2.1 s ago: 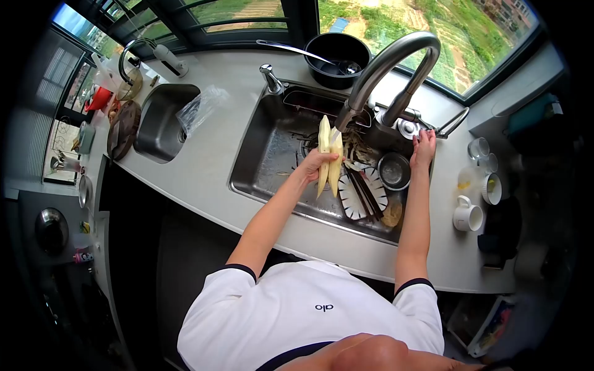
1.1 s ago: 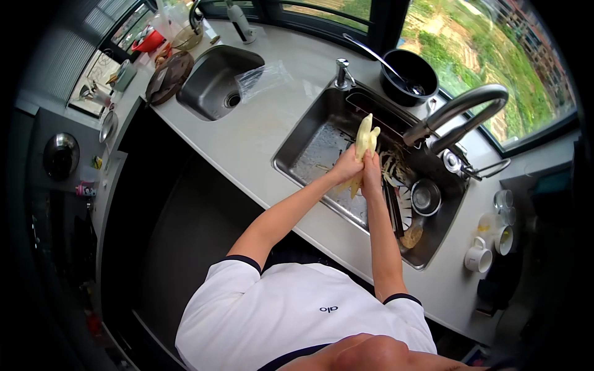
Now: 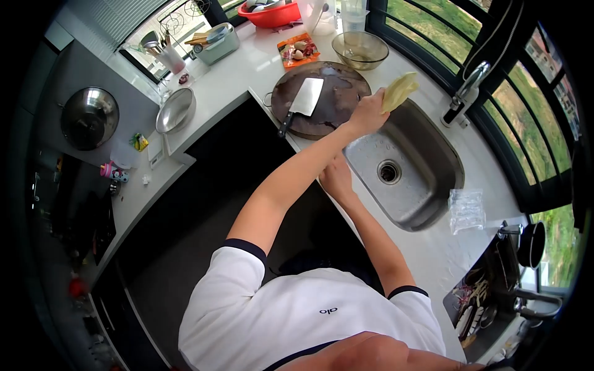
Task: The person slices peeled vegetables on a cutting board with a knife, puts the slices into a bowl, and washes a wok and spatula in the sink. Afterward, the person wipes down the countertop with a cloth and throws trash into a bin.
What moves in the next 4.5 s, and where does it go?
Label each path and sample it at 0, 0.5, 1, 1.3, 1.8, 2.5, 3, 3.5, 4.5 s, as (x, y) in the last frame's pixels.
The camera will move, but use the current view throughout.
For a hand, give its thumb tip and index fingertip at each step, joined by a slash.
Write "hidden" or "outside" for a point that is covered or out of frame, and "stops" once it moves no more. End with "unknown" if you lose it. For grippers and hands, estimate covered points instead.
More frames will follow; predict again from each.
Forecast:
peeled pale yellow root vegetable: (394, 100) (322, 65) (316, 77) (308, 90) (306, 89) (307, 92) (306, 89) stops
peeled pale yellow root vegetable: (392, 94) (324, 66) (321, 76) stops
steel cleaver with black handle: (304, 100) (317, 93) (390, 131) (358, 106) (322, 88) (324, 88) (326, 92) (324, 94) (321, 90)
left hand: (389, 112)/(387, 93) (322, 69)/(329, 57) (315, 75)/(327, 67) (301, 97)/(315, 86) (313, 101)/(318, 95) stops
right hand: (318, 162)/(321, 151) (305, 127)/(311, 112) (379, 145)/(377, 148) (358, 130)/(361, 125) (337, 116)/(337, 108) (337, 120)/(340, 114) (335, 118)/(338, 115) (336, 124)/(339, 122) (332, 120)/(333, 119)

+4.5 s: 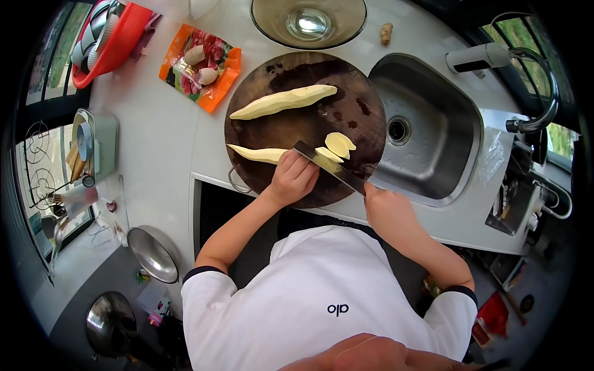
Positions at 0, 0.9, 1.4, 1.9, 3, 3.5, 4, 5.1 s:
steel cleaver with black handle: (331, 168) (323, 166) (328, 173) (301, 154) (303, 137) (317, 175) (300, 141) (316, 144)
left hand: (314, 167)/(317, 159) (308, 166)/(312, 161) (301, 168)/(304, 162) (303, 167)/(308, 163) (301, 169)/(308, 165) (289, 168)/(292, 162) (290, 166)/(294, 163) (287, 167)/(292, 158)
right hand: (373, 202)/(371, 196) (365, 194)/(365, 189) (369, 199)/(370, 194) (339, 177)/(341, 174) (331, 165)/(337, 163) (364, 203)/(364, 199) (324, 167)/(327, 166) (343, 173)/(347, 174)

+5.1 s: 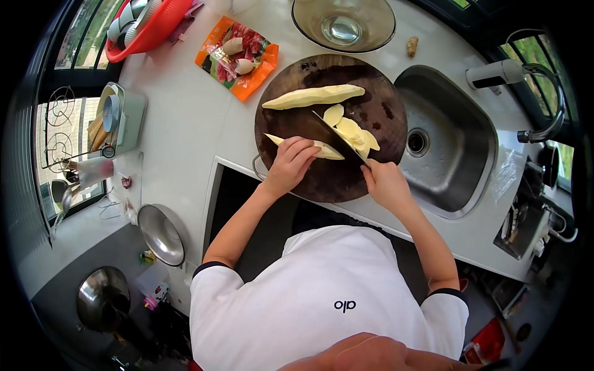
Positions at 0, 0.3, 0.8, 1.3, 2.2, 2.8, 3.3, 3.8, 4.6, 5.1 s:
steel cleaver with black handle: (342, 139) (347, 168) (326, 138) (343, 163) (339, 162) (321, 139) (323, 155) (319, 157) (313, 156) (298, 147)
left hand: (312, 158)/(318, 148) (322, 160)/(326, 152) (325, 150)/(328, 144) (318, 154)/(321, 149) (312, 152)/(317, 145) (310, 152)/(317, 148) (307, 153)/(311, 147) (301, 153)/(304, 147) stops
right hand: (364, 169)/(368, 171) (385, 199)/(387, 197) (356, 165)/(363, 169) (381, 194)/(383, 193) (379, 197)/(381, 192) (352, 165)/(357, 166) (365, 186)/(365, 185) (360, 183)/(363, 182) (352, 179)/(355, 178) (336, 169)/(339, 169)

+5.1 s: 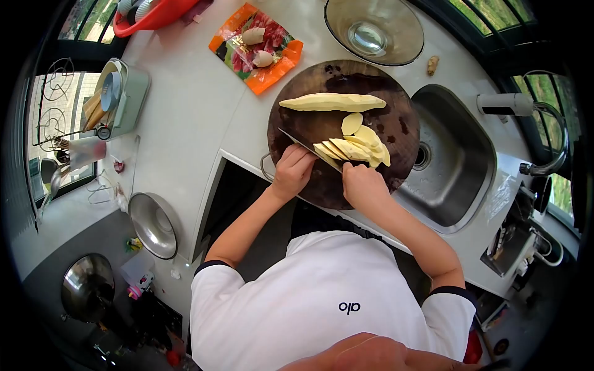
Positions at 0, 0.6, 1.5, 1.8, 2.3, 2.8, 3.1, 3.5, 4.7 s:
peeled pale yellow root vegetable: (320, 151) (321, 150) (329, 148) (337, 147) (355, 149) (372, 130) (367, 129) stops
peeled pale yellow root vegetable: (332, 102) (332, 102) (332, 102) (332, 102) (338, 100) (314, 147) (318, 155) (315, 155) (307, 151)
steel cleaver with black handle: (313, 151) (326, 168) (317, 164) (312, 140) (322, 162) (363, 133) (362, 162) (362, 181) (353, 174)
left hand: (312, 158)/(316, 152) (301, 154)/(304, 151) (298, 153)/(303, 149) (302, 153)/(309, 151) (334, 114)/(341, 91) (309, 161)/(318, 143) (324, 170)/(338, 158) (334, 172)/(342, 165) (335, 169)/(339, 164)
right hand: (350, 178)/(352, 178) (364, 199)/(367, 198) (352, 199)/(354, 198) (332, 174)/(337, 176) (342, 193)/(347, 197) (379, 169)/(384, 172) (386, 192)/(391, 196) (394, 217)/(395, 215) (384, 208)/(385, 206)

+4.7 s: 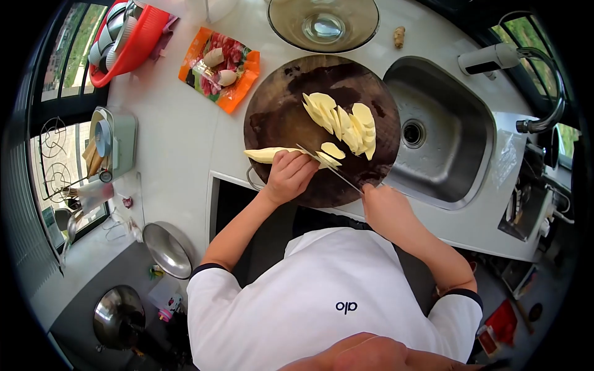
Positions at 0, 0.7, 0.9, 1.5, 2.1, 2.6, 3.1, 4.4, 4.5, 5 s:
steel cleaver with black handle: (331, 171) (330, 175) (313, 153) (328, 175) (304, 146) (337, 171) (321, 158) (317, 164) (329, 177) (305, 149)
left hand: (313, 169)/(315, 163) (307, 167)/(307, 162) (310, 164)/(311, 159) (300, 167)/(301, 162) (303, 165)/(304, 161) (315, 165)/(315, 158) (315, 164)/(317, 156) (306, 165)/(309, 160) stops
right hand: (369, 199)/(370, 197) (369, 207)/(372, 204) (350, 185)/(353, 184) (369, 211)/(369, 207) (336, 173)/(342, 177) (376, 203)/(378, 200) (360, 188)/(359, 186) (355, 194)/(357, 191) (367, 209)/(368, 207) (339, 179)/(342, 179)

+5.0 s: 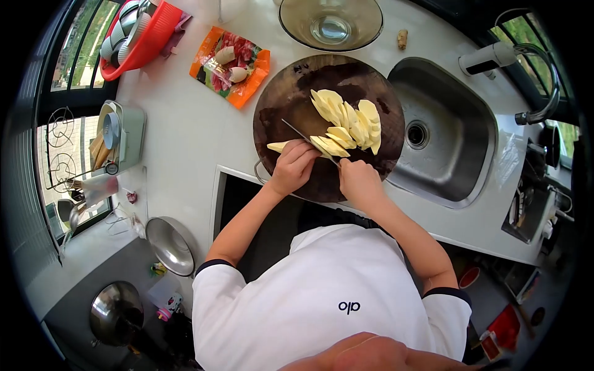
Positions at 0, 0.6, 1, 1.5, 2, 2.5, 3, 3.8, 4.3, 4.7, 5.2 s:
steel cleaver with black handle: (312, 143) (323, 164) (307, 137) (317, 165) (300, 151) (299, 153) (303, 164) (291, 156) (281, 144) (367, 132) (382, 137)
left hand: (311, 157)/(316, 152) (304, 154)/(305, 150) (300, 156)/(305, 152) (296, 153)/(298, 149) (290, 157)/(293, 152) (289, 154)/(292, 150) (285, 156)/(288, 151) (278, 156)/(281, 154) (279, 155)/(282, 153) (281, 155)/(266, 143) (287, 170)/(283, 155)
right hand: (345, 173)/(348, 173) (359, 199)/(361, 198) (333, 167)/(339, 169) (353, 197)/(354, 196) (331, 178)/(337, 179) (335, 188)/(337, 186) (339, 191)/(342, 190) (324, 181)/(329, 182) (314, 172)/(316, 172) (373, 164)/(379, 177) (389, 169)/(395, 179)

